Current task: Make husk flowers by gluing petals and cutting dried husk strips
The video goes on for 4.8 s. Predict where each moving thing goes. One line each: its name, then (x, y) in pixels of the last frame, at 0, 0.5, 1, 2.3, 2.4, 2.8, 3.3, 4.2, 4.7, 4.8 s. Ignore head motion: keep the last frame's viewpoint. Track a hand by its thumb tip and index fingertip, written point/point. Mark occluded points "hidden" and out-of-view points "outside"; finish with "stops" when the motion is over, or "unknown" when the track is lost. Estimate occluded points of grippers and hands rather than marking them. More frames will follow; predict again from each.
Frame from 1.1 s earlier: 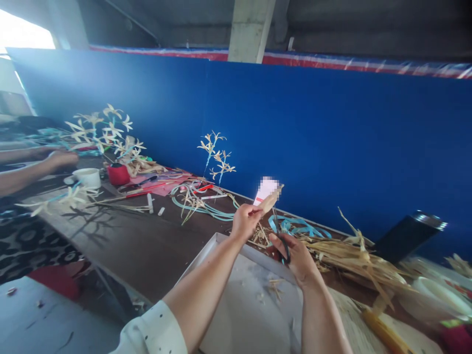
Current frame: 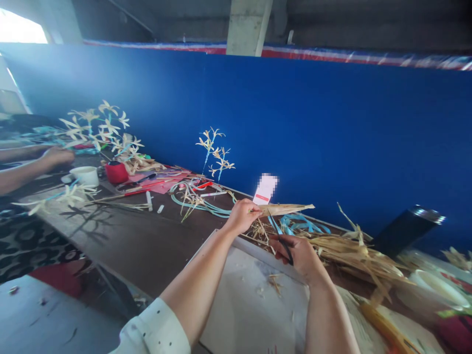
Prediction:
black-handled scissors: (282, 239) (282, 238) (288, 234) (292, 226) (292, 226) (295, 227) (294, 227) (287, 226) (269, 229) (268, 229)
dried corn husk: (282, 208) (281, 208) (269, 215) (274, 219) (274, 219) (277, 216) (274, 214) (262, 201) (257, 198) (257, 198)
left hand: (262, 212)/(262, 212) (262, 212)/(261, 212) (265, 215)/(261, 216) (273, 217)/(271, 217) (273, 216)/(271, 216) (280, 222)/(277, 224) (275, 218)/(272, 221) (263, 205)/(263, 209) (260, 201)/(259, 206) (261, 202)/(260, 206)
right hand: (271, 243)/(268, 238) (270, 243)/(268, 240) (277, 235)/(277, 232) (277, 226)/(280, 217) (278, 226)/(282, 218) (280, 226)/(283, 218) (279, 224)/(282, 217) (271, 228)/(275, 221) (262, 231)/(257, 230) (262, 231)/(257, 230)

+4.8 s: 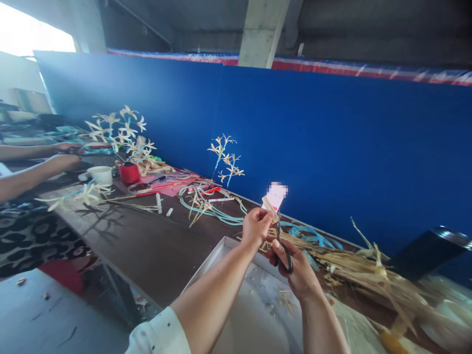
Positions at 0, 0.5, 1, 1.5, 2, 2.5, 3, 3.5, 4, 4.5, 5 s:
black-handled scissors: (280, 241) (281, 241) (282, 242) (282, 244) (282, 244) (283, 244) (285, 243) (287, 243) (288, 243) (290, 242) (292, 243)
dried corn husk: (269, 207) (270, 208) (270, 208) (271, 208) (271, 209) (274, 211) (278, 213) (281, 216) (281, 216) (285, 220) (287, 222)
left hand: (273, 212)/(271, 216) (275, 214)/(273, 218) (274, 213)/(273, 218) (273, 212)/(273, 218) (272, 213)/(273, 218) (275, 216)/(274, 220) (279, 219)/(278, 223) (282, 222)/(281, 226) (280, 219)/(280, 226) (283, 225)/(284, 229) (282, 226)/(284, 229)
right hand: (275, 243)/(268, 241) (274, 241)/(269, 240) (274, 242)/(270, 243) (271, 246)/(269, 241) (271, 246)/(269, 242) (272, 245)/(270, 241) (274, 244)/(272, 239) (276, 241)/(273, 238) (277, 242)/(273, 239) (278, 242)/(276, 238) (281, 242)/(278, 237)

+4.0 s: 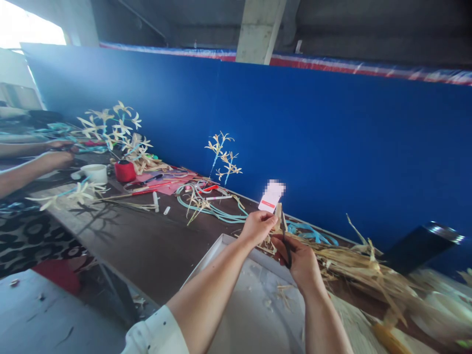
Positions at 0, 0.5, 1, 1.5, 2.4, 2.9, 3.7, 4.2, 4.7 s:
left hand: (278, 217)/(278, 224) (281, 222)/(282, 226) (280, 223)/(281, 226) (279, 221)/(279, 225) (274, 214)/(273, 221) (279, 219)/(277, 221) (274, 214)/(271, 217) stops
right hand: (274, 239)/(271, 236) (275, 239)/(273, 235) (279, 239)/(275, 234) (282, 238)/(278, 234) (282, 239)/(278, 235) (284, 238)/(280, 233) (276, 238)/(270, 236) (270, 241)/(266, 240) (271, 241)/(266, 239)

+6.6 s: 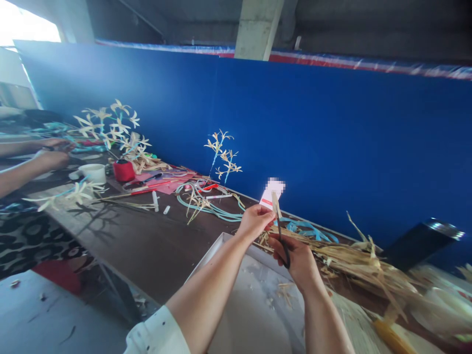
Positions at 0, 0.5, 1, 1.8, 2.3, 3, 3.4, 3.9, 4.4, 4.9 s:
dried corn husk: (276, 205) (273, 205) (275, 206) (276, 208) (277, 210) (276, 211) (277, 213) stops
left hand: (276, 212)/(274, 215) (274, 210)/(272, 212) (276, 212)/(274, 215) (273, 212)/(272, 215) (276, 213)/(274, 216) (273, 211)/(272, 215) (276, 212)/(274, 216) (277, 215)/(276, 217) (281, 216)/(281, 215) (285, 218)/(287, 221)

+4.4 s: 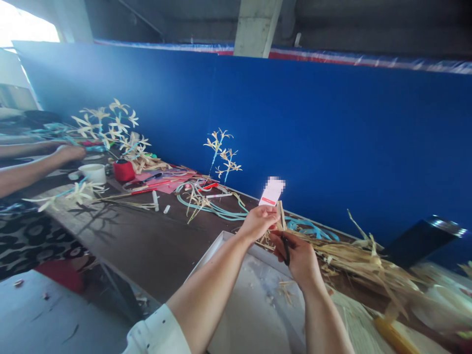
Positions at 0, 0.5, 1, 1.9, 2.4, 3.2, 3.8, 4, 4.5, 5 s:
black-handled scissors: (284, 239) (284, 237) (284, 237) (301, 231) (304, 233) (300, 245) (311, 234) (313, 236) (280, 237) (277, 237)
dried corn husk: (280, 213) (281, 213) (281, 213) (281, 215) (288, 220) (272, 216) (290, 227) (288, 233) (264, 204) (265, 205)
left hand: (281, 214)/(281, 213) (285, 217)/(287, 219) (283, 217)/(286, 219) (280, 218)/(283, 221) (287, 225)/(288, 226) (275, 209)/(278, 211) (293, 234)/(289, 229) (293, 237)/(289, 239) (267, 205)/(266, 209) (270, 205)/(267, 209)
right hand: (273, 236)/(270, 232) (273, 236)/(270, 230) (273, 237)/(270, 230) (286, 231)/(294, 221) (288, 231)/(294, 224) (291, 256)/(284, 241) (295, 231)/(299, 223) (297, 231)/(303, 223) (273, 239)/(268, 235) (269, 239)/(266, 239)

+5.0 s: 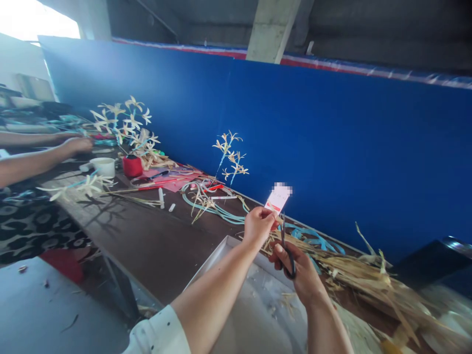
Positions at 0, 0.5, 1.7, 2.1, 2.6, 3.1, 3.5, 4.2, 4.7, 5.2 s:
black-handled scissors: (284, 246) (286, 246) (286, 246) (285, 246) (285, 246) (291, 244) (295, 245) stops
dried corn husk: (272, 211) (274, 212) (274, 211) (274, 210) (275, 209) (284, 214) (290, 222) stops
left hand: (277, 212)/(275, 215) (279, 213)/(277, 217) (276, 212)/(277, 215) (277, 211)/(277, 215) (278, 212)/(278, 216) (285, 221)/(285, 222) (287, 225)/(289, 226) (287, 226)/(289, 227) (288, 221)/(285, 226) (287, 221)/(284, 227)
right hand: (276, 247)/(272, 246) (277, 246)/(276, 256) (277, 249)/(273, 245) (276, 250)/(272, 245) (274, 250)/(272, 246) (283, 246)/(279, 239) (286, 242)/(281, 239) (289, 244)/(283, 239) (287, 244)/(282, 240) (286, 244)/(282, 243)

